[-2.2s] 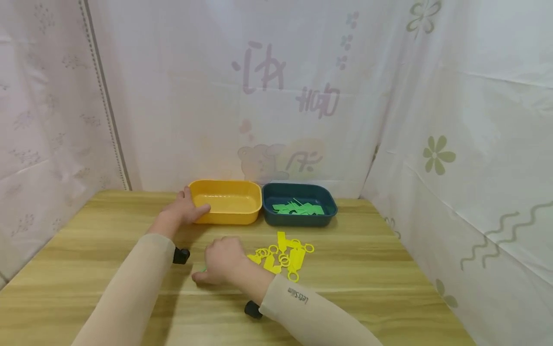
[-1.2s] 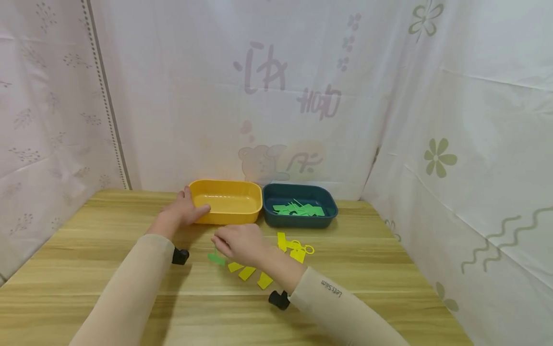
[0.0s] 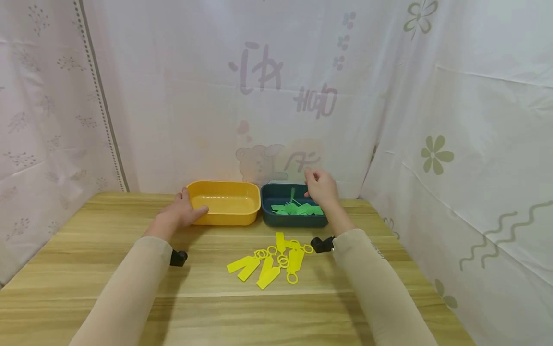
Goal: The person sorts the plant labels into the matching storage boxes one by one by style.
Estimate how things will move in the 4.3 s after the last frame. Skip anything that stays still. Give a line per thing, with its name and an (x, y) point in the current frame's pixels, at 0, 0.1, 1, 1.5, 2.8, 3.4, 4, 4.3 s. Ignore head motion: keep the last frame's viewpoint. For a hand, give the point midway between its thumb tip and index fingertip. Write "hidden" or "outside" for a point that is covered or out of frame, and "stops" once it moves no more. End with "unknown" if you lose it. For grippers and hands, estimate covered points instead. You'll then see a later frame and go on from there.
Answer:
pair of yellow ring labels: (245, 265) (245, 265) (245, 265) (245, 265) (245, 265) (252, 264) (254, 259) (251, 250)
right hand: (314, 175) (316, 175) (330, 188) (330, 199) stops

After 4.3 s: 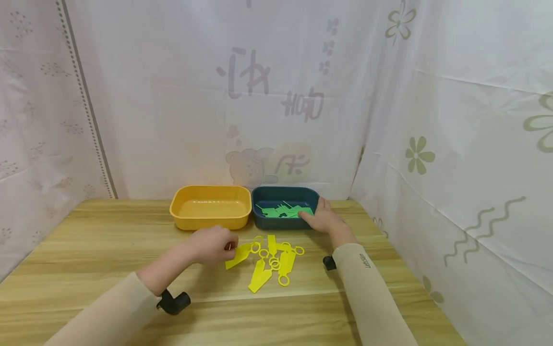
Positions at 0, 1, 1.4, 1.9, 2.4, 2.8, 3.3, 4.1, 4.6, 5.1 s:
pair of yellow ring labels: (242, 253) (246, 227) (245, 210) (232, 193) (222, 187) (210, 189) (203, 207) (199, 208) stops
left hand: (241, 255) (240, 235) (235, 221) (226, 204) (218, 196) (210, 197) (211, 196) (229, 199) (259, 221) (271, 257)

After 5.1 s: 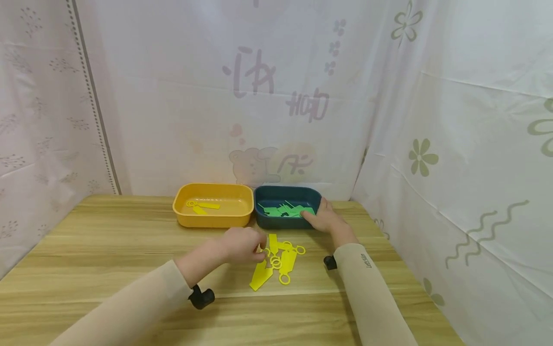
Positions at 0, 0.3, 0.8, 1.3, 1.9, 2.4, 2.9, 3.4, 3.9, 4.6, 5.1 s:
yellow ring plant label: (263, 278) (261, 280) (265, 275) (267, 274) (266, 265) (262, 248) (251, 217) (236, 197) (223, 191) (212, 188) (211, 209)
left hand: (273, 256) (273, 276) (272, 282) (269, 280) (267, 270) (263, 253) (253, 224) (237, 205) (226, 198) (217, 195) (219, 191)

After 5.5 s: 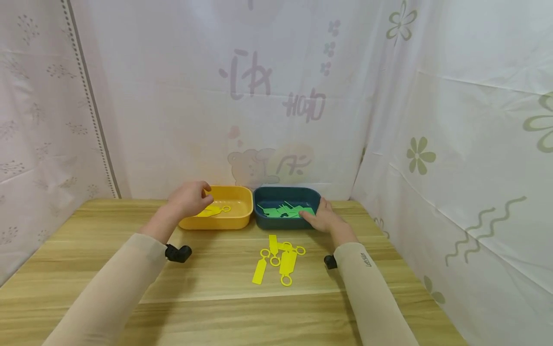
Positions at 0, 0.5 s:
left hand: (221, 195) (247, 204)

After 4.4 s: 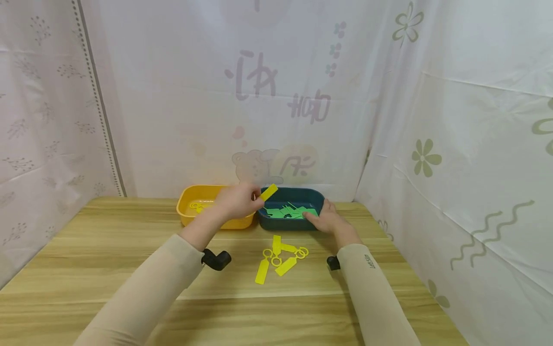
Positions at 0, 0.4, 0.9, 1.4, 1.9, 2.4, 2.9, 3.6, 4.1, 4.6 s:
yellow ring plant label: (268, 193) (243, 179) (218, 181) (207, 208) hidden hidden hidden hidden hidden hidden
left hand: (269, 204) (246, 190) (223, 192) (220, 190) (231, 194) (258, 204) (282, 225) (291, 248) stops

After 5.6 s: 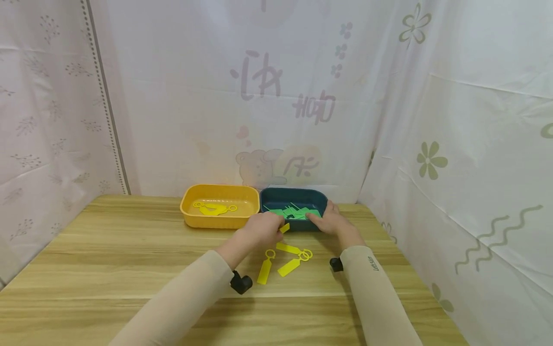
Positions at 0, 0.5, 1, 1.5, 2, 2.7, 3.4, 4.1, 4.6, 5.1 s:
yellow ring plant label: (284, 229) (269, 205) (243, 189) (222, 182) (216, 208) hidden hidden hidden hidden hidden
left hand: (291, 235) (276, 210) (250, 193) (230, 186) (224, 187) (251, 198) (297, 242) (298, 269) (295, 268) (297, 264)

